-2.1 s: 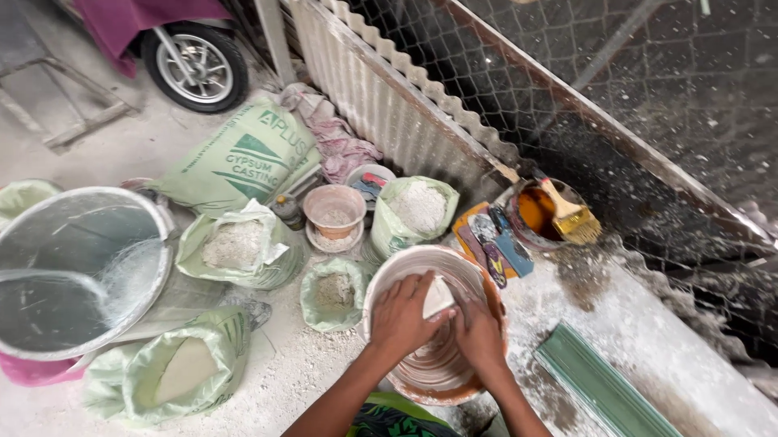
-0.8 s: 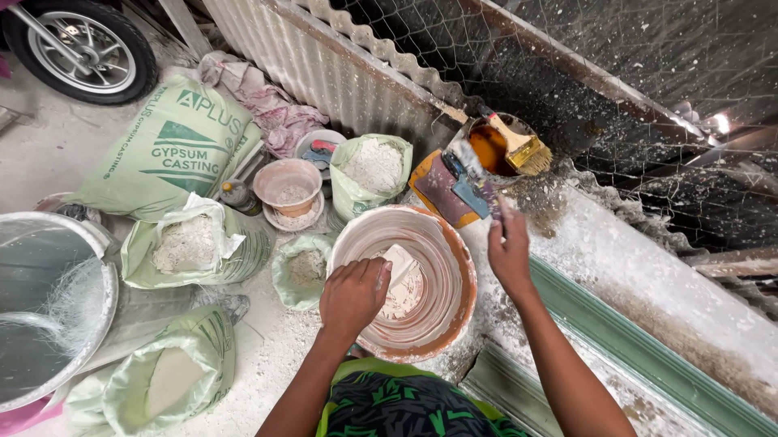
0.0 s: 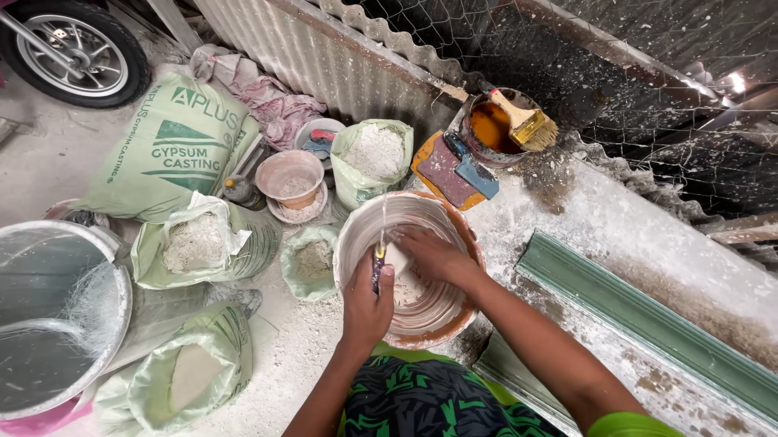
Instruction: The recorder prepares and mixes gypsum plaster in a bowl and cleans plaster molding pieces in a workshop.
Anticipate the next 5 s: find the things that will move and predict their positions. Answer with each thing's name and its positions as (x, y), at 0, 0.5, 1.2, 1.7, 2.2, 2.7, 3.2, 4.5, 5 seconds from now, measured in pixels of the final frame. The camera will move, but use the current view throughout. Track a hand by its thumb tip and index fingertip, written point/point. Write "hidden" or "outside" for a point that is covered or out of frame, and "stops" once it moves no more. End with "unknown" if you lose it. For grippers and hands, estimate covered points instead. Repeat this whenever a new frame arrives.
white cut-off plastic scoop: (396, 256) (402, 236) (403, 231) (399, 237) (393, 234) (389, 237) (386, 232) (387, 236) (390, 227)
purple-handled putty knife: (381, 249) (401, 249) (356, 269) (374, 270) (352, 278) (353, 270) (365, 287) (382, 277) (329, 278)
left hand: (388, 266)/(379, 244) (396, 273)/(394, 258) (371, 305)/(361, 280) (373, 311)/(362, 283) (380, 317)/(366, 293) (370, 315)/(362, 294) (378, 321)/(368, 313) (380, 320)/(365, 313) (363, 317)/(355, 300)
right hand: (416, 266)/(397, 237) (408, 262)/(416, 222) (408, 259)/(416, 217) (407, 261)/(411, 219) (400, 261)/(410, 219) (397, 262)/(409, 221) (393, 259)/(408, 219) (395, 261)/(409, 224) (399, 255)/(415, 220)

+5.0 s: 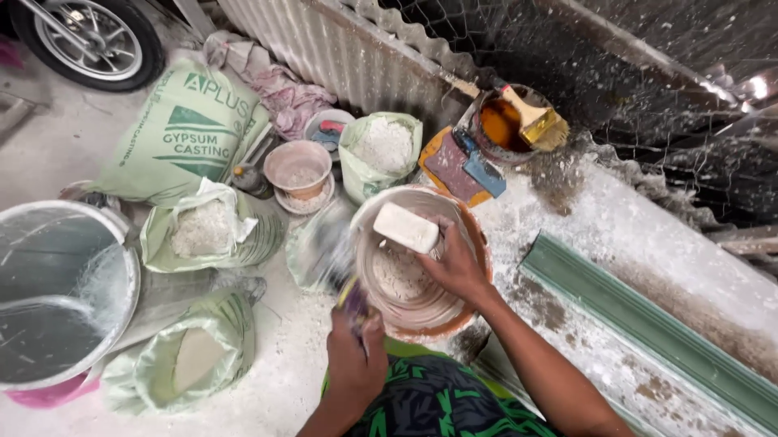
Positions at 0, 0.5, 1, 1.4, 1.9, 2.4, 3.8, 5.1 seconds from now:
white cut-off plastic scoop: (406, 228) (410, 235) (408, 232) (411, 228) (408, 227) (410, 241) (438, 216) (455, 211)
purple-handled putty knife: (345, 279) (380, 266) (364, 264) (386, 260) (347, 259) (346, 230) (421, 249) (428, 267)
left hand: (377, 319)/(370, 301) (379, 311)/(374, 306) (387, 310)/(371, 293) (386, 308)/(378, 299) (383, 307)/(382, 307) (371, 265)/(365, 259) (410, 304)/(397, 271) (421, 315)/(407, 278)
right hand: (414, 257)/(431, 221) (411, 259)/(428, 222) (414, 256)/(432, 220) (414, 253)/(434, 213) (414, 255)/(431, 214) (418, 263)/(437, 218) (461, 193)/(437, 196) (486, 190)/(458, 191)

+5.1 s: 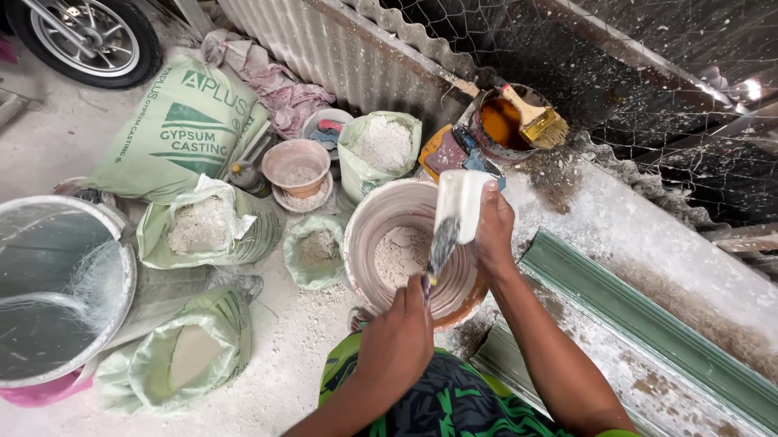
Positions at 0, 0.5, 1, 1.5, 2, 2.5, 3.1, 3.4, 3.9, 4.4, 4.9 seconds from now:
white cut-off plastic scoop: (462, 206) (454, 217) (446, 224) (431, 240) (425, 248) (421, 259) (427, 255) (431, 248) (433, 252) (435, 246) (453, 240)
purple-handled putty knife: (436, 261) (434, 238) (397, 237) (384, 228) (389, 227) (358, 223) (378, 221) (388, 221) (395, 224) (414, 232) (459, 224)
left hand: (428, 309)/(415, 272) (431, 293)/(415, 260) (410, 267)/(388, 238) (396, 266)/(398, 247) (410, 267)/(399, 239) (393, 273)/(386, 230) (401, 258)/(396, 232) (407, 254)/(403, 234) (407, 254)/(402, 235) (410, 259)/(403, 229) (438, 255)/(434, 216)
right hand: (494, 186)/(466, 187) (487, 192)/(459, 198) (477, 201)/(451, 201) (439, 264)/(436, 250) (433, 273)/(430, 260) (465, 278)/(451, 265) (463, 247)/(447, 236) (464, 239)/(439, 253) (453, 247)/(422, 252) (457, 238)/(423, 238) (475, 222)/(450, 220)

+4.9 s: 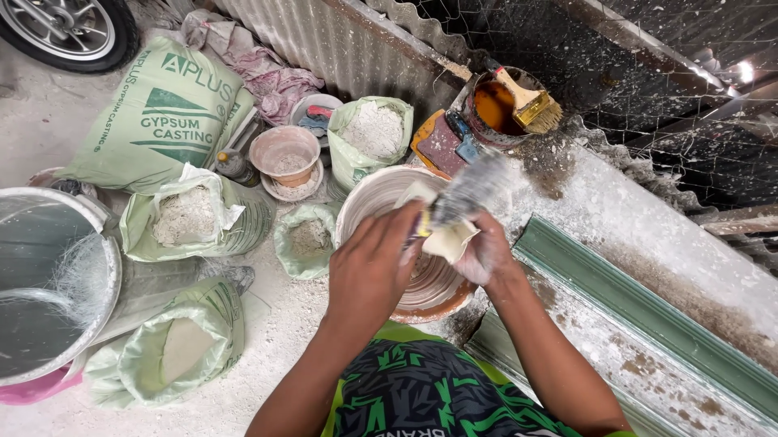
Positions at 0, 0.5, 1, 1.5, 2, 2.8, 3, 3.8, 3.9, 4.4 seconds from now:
white cut-off plastic scoop: (440, 227) (466, 202) (454, 211) (449, 206) (457, 191) (472, 196) (462, 202) (451, 181) (452, 179) (449, 155)
purple-handled putty knife: (444, 210) (439, 249) (448, 239) (442, 224) (438, 205) (450, 211) (443, 216) (441, 212) (438, 209) (422, 193)
left hand: (423, 242)/(418, 202) (441, 283)/(427, 244) (429, 286)/(430, 240) (431, 264)/(431, 233) (433, 252)/(427, 217) (434, 249)/(435, 213) (432, 249)/(432, 230) (423, 243)/(422, 226) (415, 238)/(416, 223) (413, 228)/(403, 198)
right hand: (461, 207)/(436, 206) (484, 196)/(450, 184) (481, 183)/(448, 191) (484, 188)/(451, 185) (500, 182)/(464, 167) (513, 191)/(481, 175) (501, 190)/(471, 176) (488, 160)/(455, 155) (485, 157)/(454, 154) (473, 129)/(454, 137)

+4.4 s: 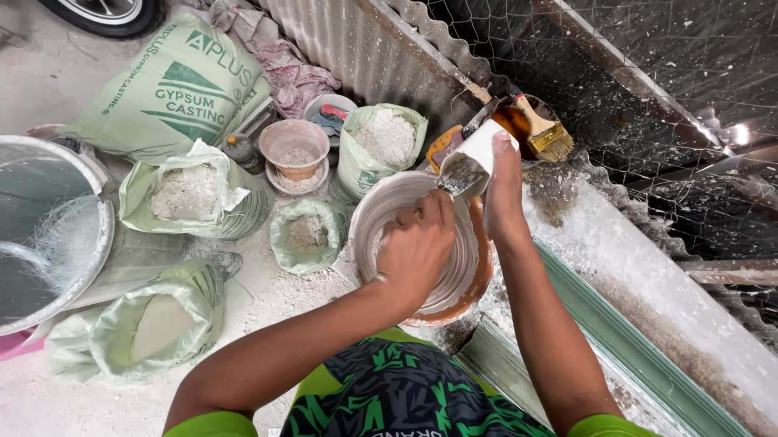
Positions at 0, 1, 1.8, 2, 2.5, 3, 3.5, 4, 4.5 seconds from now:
white cut-off plastic scoop: (477, 159) (485, 176) (473, 201) (478, 209) (481, 209) (477, 191) (416, 252) (423, 255) (498, 240)
purple-handled putty knife: (447, 189) (457, 194) (449, 229) (452, 233) (458, 225) (417, 241) (380, 270) (333, 268) (488, 366)
left hand: (433, 222)/(429, 191) (439, 212)/(429, 209) (436, 253)/(420, 226) (448, 252)/(430, 227) (451, 243)/(441, 233) (412, 243)/(402, 230) (360, 262)/(350, 248) (354, 276)/(346, 268) (445, 367)/(445, 336)
right hand: (505, 137)/(484, 142) (527, 165)/(487, 148) (514, 177)/(476, 151) (519, 194)/(480, 169) (525, 203)/(486, 176) (515, 181)/(495, 153) (381, 254)/(438, 215) (388, 248)/(448, 201) (511, 197)/(492, 206)

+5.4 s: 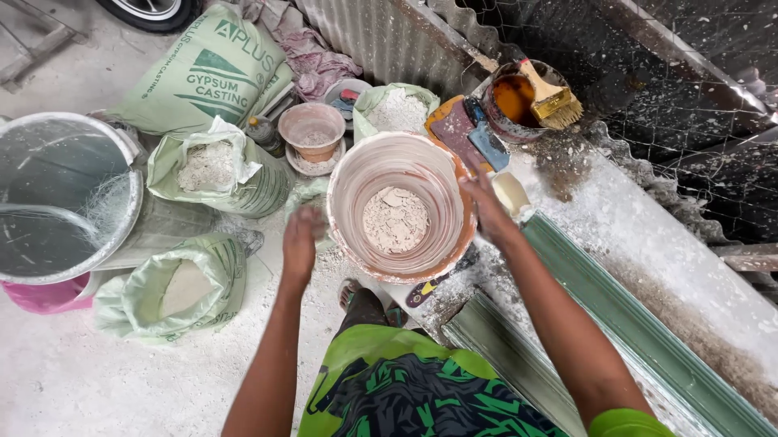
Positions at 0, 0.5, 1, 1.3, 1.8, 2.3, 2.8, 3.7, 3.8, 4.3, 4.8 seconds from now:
plaster-coated orange plastic bucket: (401, 208) (381, 206) (389, 209) (394, 206) (393, 208) (393, 212) (393, 217) (425, 224) (427, 222) (432, 213) (440, 206)
left hand: (311, 214)/(319, 209) (350, 173)/(340, 151) (349, 201)/(332, 173) (345, 194)/(318, 167) (369, 153)/(351, 138) (359, 172)/(353, 164) (357, 173)/(350, 156) (409, 182)/(393, 164) (412, 193)/(398, 171) (384, 209)/(376, 185) (407, 225)/(399, 187)
right hand: (463, 185)/(468, 167) (428, 193)/(434, 163) (439, 167)/(436, 146) (446, 175)/(441, 150) (443, 177)/(436, 148) (443, 175)/(437, 149) (442, 173)/(438, 152) (474, 239)/(483, 214) (474, 233)/(486, 207) (479, 200)/(489, 181) (458, 197)/(484, 173)

